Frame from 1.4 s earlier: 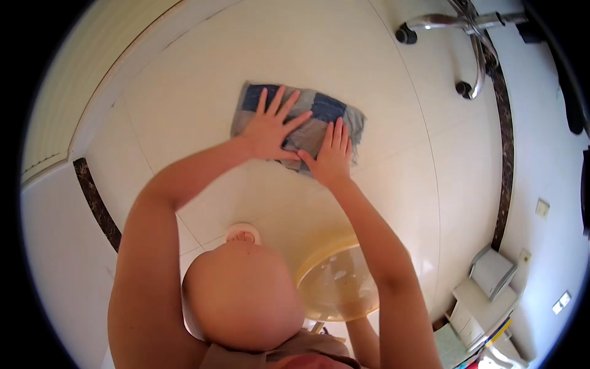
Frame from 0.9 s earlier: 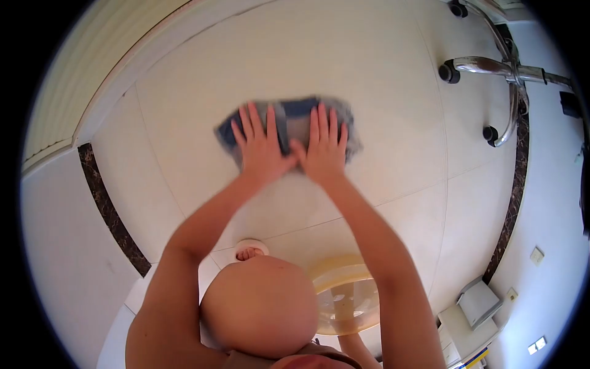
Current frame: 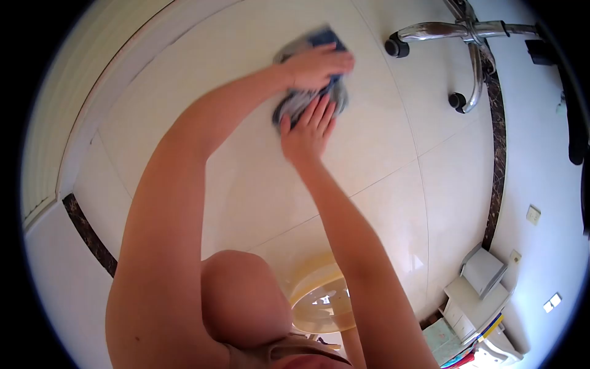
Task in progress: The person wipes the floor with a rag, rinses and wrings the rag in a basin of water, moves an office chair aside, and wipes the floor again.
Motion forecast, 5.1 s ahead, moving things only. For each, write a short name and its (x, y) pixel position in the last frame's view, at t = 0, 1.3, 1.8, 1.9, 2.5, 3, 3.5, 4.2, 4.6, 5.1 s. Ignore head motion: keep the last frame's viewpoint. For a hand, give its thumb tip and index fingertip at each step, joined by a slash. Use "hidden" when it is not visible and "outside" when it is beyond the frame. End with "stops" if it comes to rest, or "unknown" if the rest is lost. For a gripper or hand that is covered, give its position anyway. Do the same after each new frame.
blue and grey checked rag: (311, 81) (368, 159) (425, 223) (418, 232) (262, 177) (332, 154) (435, 186) (396, 267) (388, 254) (319, 220)
left hand: (325, 75)/(351, 67) (364, 178)/(389, 142) (426, 228)/(436, 230) (418, 236)/(426, 238) (261, 200)/(277, 182) (341, 172)/(353, 131) (441, 193)/(451, 181) (394, 274)/(396, 276) (379, 259)/(383, 260) (307, 227)/(320, 225)
right hand: (284, 117)/(319, 98) (372, 188)/(375, 171) (423, 232)/(424, 228) (411, 240)/(409, 237) (260, 216)/(259, 207) (336, 169)/(342, 157) (444, 194)/(446, 186) (388, 275)/(384, 278) (390, 272)/(385, 265) (395, 244)/(390, 234)

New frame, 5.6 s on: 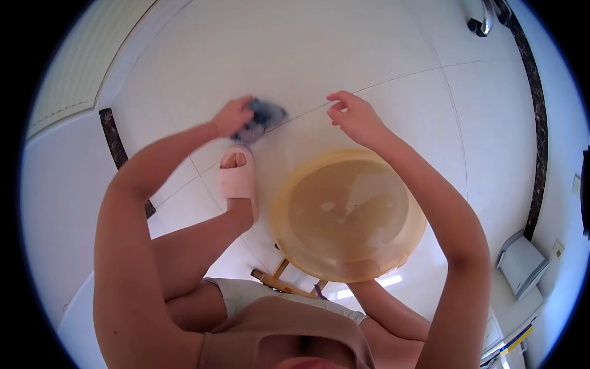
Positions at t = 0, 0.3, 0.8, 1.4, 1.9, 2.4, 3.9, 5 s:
blue and grey checked rag: (258, 120) (234, 65) (258, 54) (426, 160) (279, 103) (243, 106) (240, 86) hidden
left hand: (250, 115)/(252, 105) (218, 67)/(209, 53) (261, 73)/(251, 53) (430, 151)/(440, 154) (271, 93)/(277, 92) (225, 119)/(233, 100) (234, 82)/(235, 58) (277, 199)/(275, 187)
right hand: (331, 111)/(330, 100) (272, 81)/(265, 65) (270, 56)/(259, 53) (427, 163)/(432, 165) (269, 106)/(277, 101) (245, 117)/(245, 110) (255, 87)/(242, 75) (256, 201)/(255, 191)

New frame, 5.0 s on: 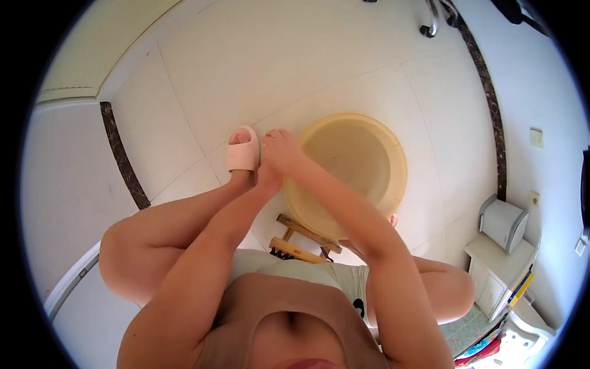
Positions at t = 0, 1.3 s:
left hand: (286, 162)/(282, 155) (323, 248)/(318, 239)
right hand: (272, 157)/(270, 152) (425, 253)/(429, 226)

